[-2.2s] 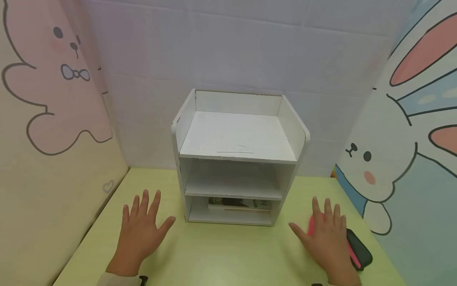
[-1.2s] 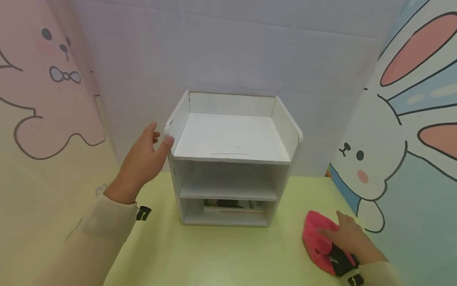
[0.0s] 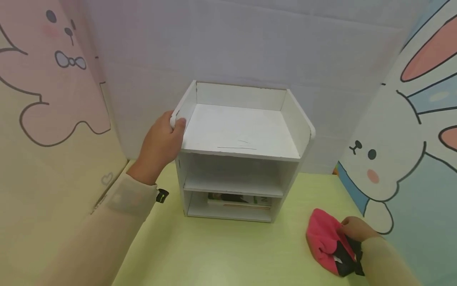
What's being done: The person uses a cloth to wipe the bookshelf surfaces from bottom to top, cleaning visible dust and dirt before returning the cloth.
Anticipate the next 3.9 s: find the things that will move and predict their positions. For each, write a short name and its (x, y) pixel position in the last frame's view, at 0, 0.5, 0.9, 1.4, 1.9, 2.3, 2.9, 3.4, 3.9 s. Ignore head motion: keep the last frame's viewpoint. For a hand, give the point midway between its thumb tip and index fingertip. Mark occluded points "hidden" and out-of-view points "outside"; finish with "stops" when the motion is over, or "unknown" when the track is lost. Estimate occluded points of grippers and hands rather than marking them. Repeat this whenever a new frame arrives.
pink and black cloth: (329, 242) (323, 239) (305, 240) (328, 234) (330, 235) (309, 213) (300, 222) (276, 228) (258, 225)

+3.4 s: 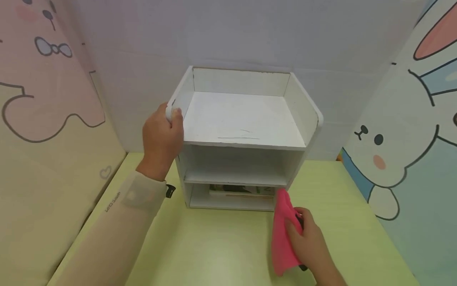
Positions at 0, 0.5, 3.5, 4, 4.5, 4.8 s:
pink and black cloth: (285, 234) (260, 226) (246, 199) (225, 197) (207, 196) (200, 195)
right hand: (288, 214) (271, 207) (249, 188) (232, 187) (217, 187) (210, 186)

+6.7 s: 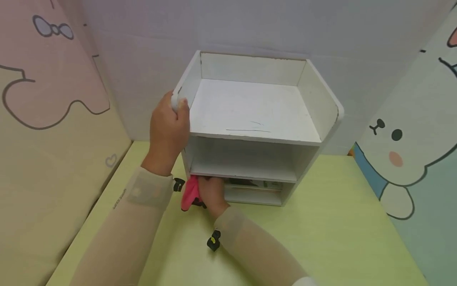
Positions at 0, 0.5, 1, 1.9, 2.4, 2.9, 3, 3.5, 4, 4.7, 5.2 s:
pink and black cloth: (191, 193) (194, 203) (200, 220) (217, 220) (222, 211) (238, 212) (243, 214) (264, 223) (266, 196) hidden hidden
right hand: (200, 172) (200, 189) (198, 197) (214, 206) (221, 205) (236, 208) (242, 209) (266, 215) (272, 208) unknown

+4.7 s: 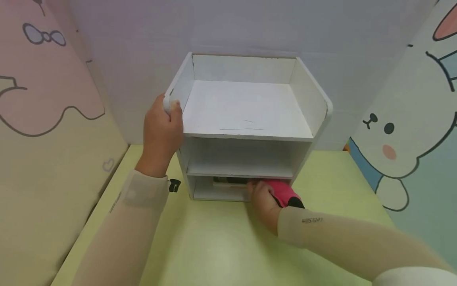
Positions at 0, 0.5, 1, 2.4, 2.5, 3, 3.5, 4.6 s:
pink and black cloth: hidden hidden (287, 194) (244, 170) (247, 160) (261, 147) (299, 172) (301, 166)

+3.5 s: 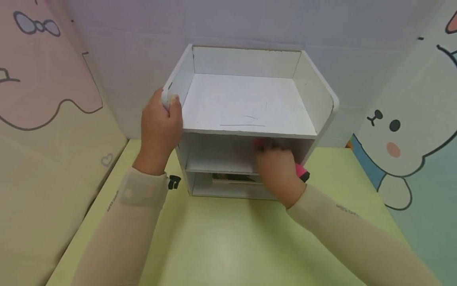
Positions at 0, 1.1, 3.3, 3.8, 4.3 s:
pink and black cloth: (300, 170) (302, 164) hidden hidden (309, 161)

